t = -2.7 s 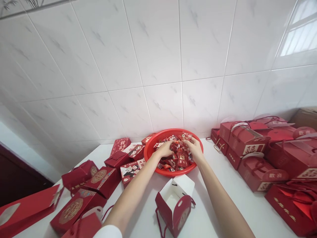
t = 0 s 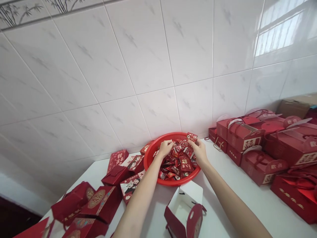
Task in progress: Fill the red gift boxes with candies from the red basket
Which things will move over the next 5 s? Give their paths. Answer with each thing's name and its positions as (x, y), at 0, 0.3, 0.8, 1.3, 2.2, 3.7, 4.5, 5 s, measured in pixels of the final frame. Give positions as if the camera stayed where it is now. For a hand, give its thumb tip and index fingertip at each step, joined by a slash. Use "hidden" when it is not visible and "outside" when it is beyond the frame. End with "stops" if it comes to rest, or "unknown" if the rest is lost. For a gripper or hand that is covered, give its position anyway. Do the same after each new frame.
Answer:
handful of red wrapped candies: (192, 139) (191, 139) (189, 138) (190, 138) (189, 139) (192, 140) (186, 145) (176, 164)
left hand: (172, 144)/(176, 148) (171, 144)/(174, 148) (177, 159)/(177, 151) (179, 151)/(179, 149) (177, 143)/(176, 143) (178, 148)/(181, 144) (177, 187)/(182, 189) (166, 192)/(172, 194)
right hand: (188, 140)/(188, 139) (187, 140)/(187, 139) (186, 140)/(186, 139) (187, 140)/(187, 139) (186, 141)/(186, 139) (189, 140)/(191, 140) (184, 148)/(181, 144) (178, 171)/(174, 167)

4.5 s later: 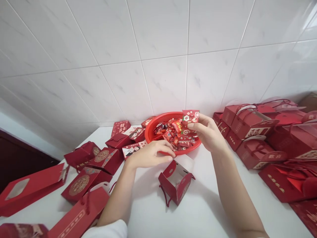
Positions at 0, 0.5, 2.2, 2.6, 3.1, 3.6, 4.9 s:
red gift box with cord handles: (176, 180) (176, 180) (167, 185) (168, 183) (169, 186) (176, 185) (179, 194)
handful of red wrapped candies: (190, 120) (175, 138) (167, 188) hidden hidden hidden hidden
left hand: (173, 158)/(177, 160) (162, 161)/(167, 163) (163, 182)/(169, 158) (162, 179)/(172, 153) (168, 178)/(166, 175) (173, 185)/(177, 172) (168, 169)/(173, 154)
right hand: (188, 124)/(184, 120) (177, 144)/(174, 140) (174, 194)/(183, 202) (175, 194)/(180, 196) (178, 180)/(181, 175) (184, 167)/(181, 170) (200, 164)/(197, 155)

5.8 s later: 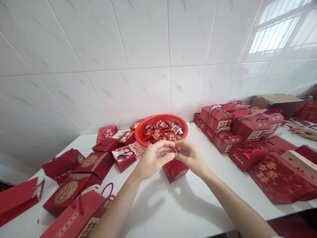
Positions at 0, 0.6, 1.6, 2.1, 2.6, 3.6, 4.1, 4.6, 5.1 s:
red gift box with cord handles: (175, 168) (218, 146) (234, 127) (233, 129) (229, 130) stops
left hand: (175, 154)/(175, 146) (201, 216)/(208, 214) (216, 234)/(217, 229) (213, 231)/(216, 228) (211, 229)/(216, 227) (210, 228)/(218, 229) (213, 230)/(218, 231) (181, 171)/(186, 167) (110, 146)/(99, 137)
right hand: (172, 154)/(172, 147) (230, 125)/(232, 116) (244, 102)/(244, 98) (241, 104)/(237, 101) (229, 113)/(225, 113) (222, 123)/(225, 115) (220, 120)/(223, 119) (169, 161)/(169, 165) (162, 186)/(161, 193)

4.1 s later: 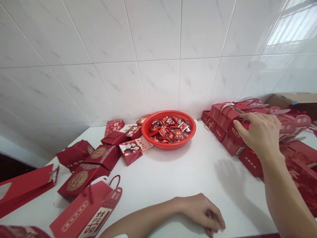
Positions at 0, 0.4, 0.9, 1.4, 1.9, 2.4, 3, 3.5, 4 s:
red gift box with rounded flaps: (114, 138) (114, 138) (116, 138) (135, 135) (170, 129) (170, 131) (172, 132) (159, 122) (163, 125)
left hand: (219, 232)/(225, 234) (189, 171)/(195, 167) (118, 139)/(107, 130) unknown
right hand: (236, 120)/(238, 119) (176, 159)/(175, 163) (167, 182)/(166, 189) (165, 174)/(161, 176) (172, 126)/(174, 112) (172, 127)/(173, 115) (174, 127)/(175, 114) (190, 115)/(182, 112) (171, 135)/(179, 112)

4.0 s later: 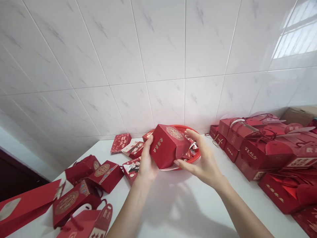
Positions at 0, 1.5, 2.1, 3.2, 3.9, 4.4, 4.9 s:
red gift box with rounded flaps: (168, 146) (191, 186) (186, 185) (167, 188) (174, 191) (176, 192) (172, 196)
left hand: (153, 134)/(163, 135) (185, 202)/(182, 197) (192, 206)/(193, 197) (159, 191)/(167, 169) (170, 195)/(169, 182) (170, 197)/(172, 176) unknown
right hand: (177, 158)/(185, 132) (186, 155)/(197, 161) (184, 164)/(187, 167) (174, 197)/(170, 178) (181, 200)/(180, 181) (185, 190)/(187, 176) (190, 184)/(190, 180)

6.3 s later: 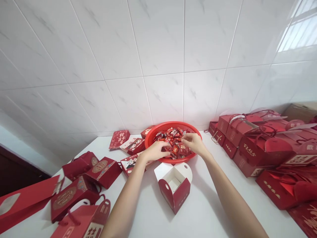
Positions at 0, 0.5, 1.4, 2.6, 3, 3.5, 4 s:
left hand: (170, 153)/(172, 148) (170, 146)/(172, 140) (171, 132)/(172, 135) (173, 150)/(180, 146) (175, 135)/(176, 129) (175, 133)/(174, 127) (176, 133)/(172, 124)
right hand: (182, 140)/(181, 143) (178, 138)/(178, 138) (178, 134)/(181, 134) (181, 132)/(184, 132) (183, 131)/(185, 130) (181, 133)/(182, 131) (180, 133)/(180, 130)

